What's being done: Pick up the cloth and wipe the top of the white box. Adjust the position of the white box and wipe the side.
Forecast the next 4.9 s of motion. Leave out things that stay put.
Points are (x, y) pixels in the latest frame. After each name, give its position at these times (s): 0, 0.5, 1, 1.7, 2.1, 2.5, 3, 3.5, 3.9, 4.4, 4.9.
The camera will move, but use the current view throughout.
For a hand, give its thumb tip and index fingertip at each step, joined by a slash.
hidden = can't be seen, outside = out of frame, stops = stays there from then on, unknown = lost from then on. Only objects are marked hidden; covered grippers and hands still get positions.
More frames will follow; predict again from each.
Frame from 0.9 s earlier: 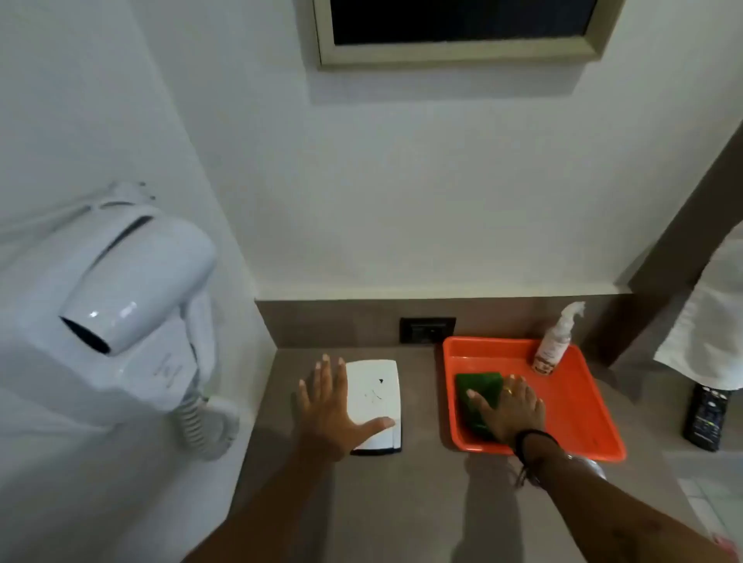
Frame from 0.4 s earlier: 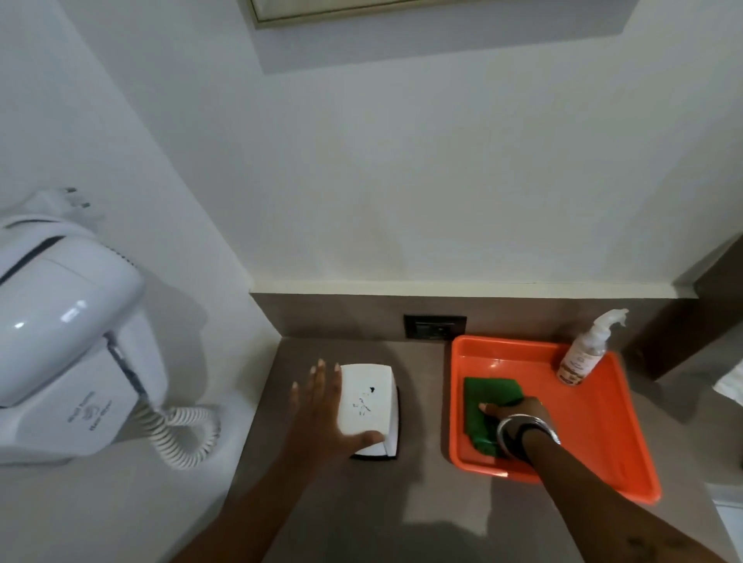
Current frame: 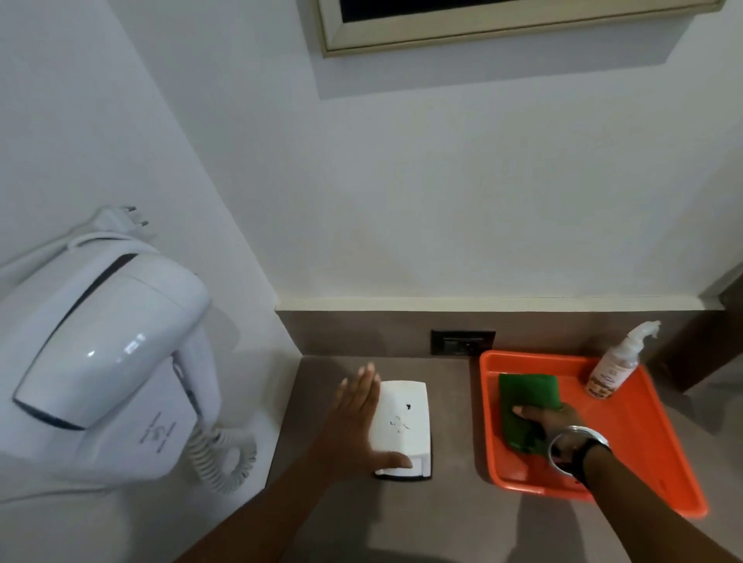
green cloth: (528, 410) (470, 376) (406, 421) (410, 429) (459, 488) (498, 448) (434, 396) (431, 405) (432, 408) (433, 445) (502, 508)
left hand: (411, 461)/(378, 372) (398, 472)/(395, 364) (393, 469)/(392, 365) (388, 477)/(392, 365) (390, 477)/(391, 365) (431, 451)/(410, 370) (437, 397)/(405, 356) (434, 397)/(403, 355) (432, 396)/(401, 355) (435, 394)/(399, 354) (443, 418)/(410, 358)
right hand: (512, 411)/(522, 404) (470, 392)/(471, 379) (377, 478)/(388, 411) (407, 507)/(397, 433) (450, 487)/(448, 461) (558, 424)/(502, 412) (447, 396)/(432, 387) (456, 404)/(435, 390) (443, 410)/(441, 392) (407, 463)/(440, 427) (531, 508)/(496, 473)

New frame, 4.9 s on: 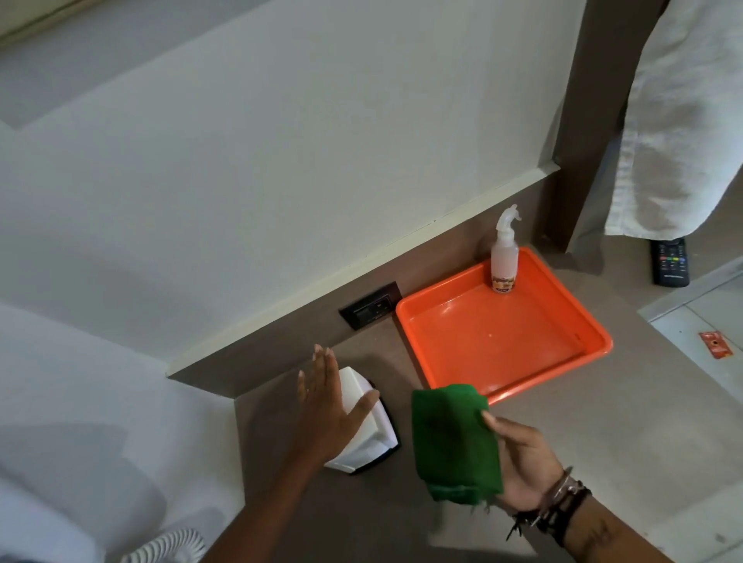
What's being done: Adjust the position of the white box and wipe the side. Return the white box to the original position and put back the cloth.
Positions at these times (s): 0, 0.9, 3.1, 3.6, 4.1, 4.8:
green cloth: (455, 443) (439, 405) (370, 433) (461, 416) (462, 340) (455, 357)
white box with black base: (361, 421) (349, 405) (349, 408) (346, 412) (357, 404) (352, 410)
left hand: (372, 392)/(325, 349) (347, 351)/(306, 389) (358, 410)/(342, 353) (364, 397)/(312, 352) (339, 439)/(341, 364) (318, 408)/(323, 342)
right hand: (472, 433)/(441, 413) (478, 350)/(428, 370) (366, 450)/(384, 409) (484, 418)/(464, 387) (469, 330)/(451, 319) (462, 345)/(459, 340)

